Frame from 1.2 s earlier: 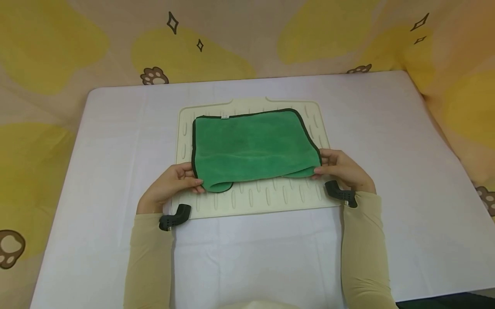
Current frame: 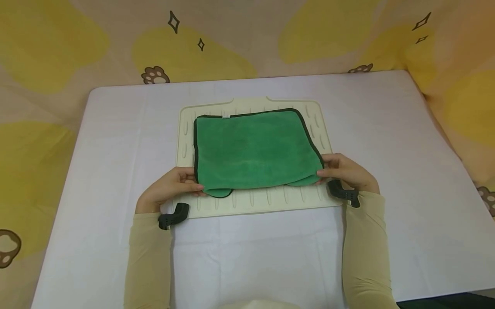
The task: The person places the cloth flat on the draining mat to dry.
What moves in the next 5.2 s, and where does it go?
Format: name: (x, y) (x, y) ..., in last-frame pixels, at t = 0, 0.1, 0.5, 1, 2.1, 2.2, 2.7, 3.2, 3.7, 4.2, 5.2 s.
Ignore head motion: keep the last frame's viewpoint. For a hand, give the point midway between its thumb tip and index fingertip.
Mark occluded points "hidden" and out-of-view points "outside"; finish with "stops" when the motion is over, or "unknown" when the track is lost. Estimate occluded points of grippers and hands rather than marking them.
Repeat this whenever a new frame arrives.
left hand: (202, 185) (201, 186) (200, 185) (199, 185) (196, 195) (195, 194) (195, 172) (195, 134) (194, 126) (193, 119) (194, 184)
right hand: (311, 173) (312, 174) (313, 175) (312, 177) (318, 185) (318, 185) (309, 159) (301, 125) (300, 116) (299, 113) (310, 174)

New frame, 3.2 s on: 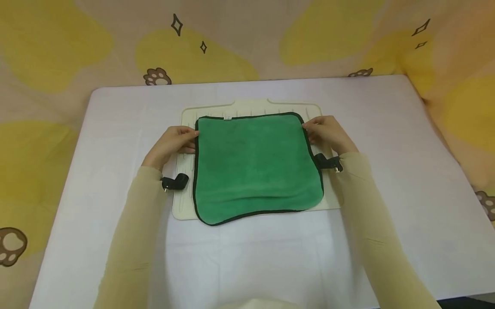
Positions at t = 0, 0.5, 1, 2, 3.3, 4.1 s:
left hand: (196, 136) (196, 127) (194, 121) (195, 186) (189, 195) unknown
right hand: (301, 127) (301, 119) (299, 116) (310, 176) (313, 193) unknown

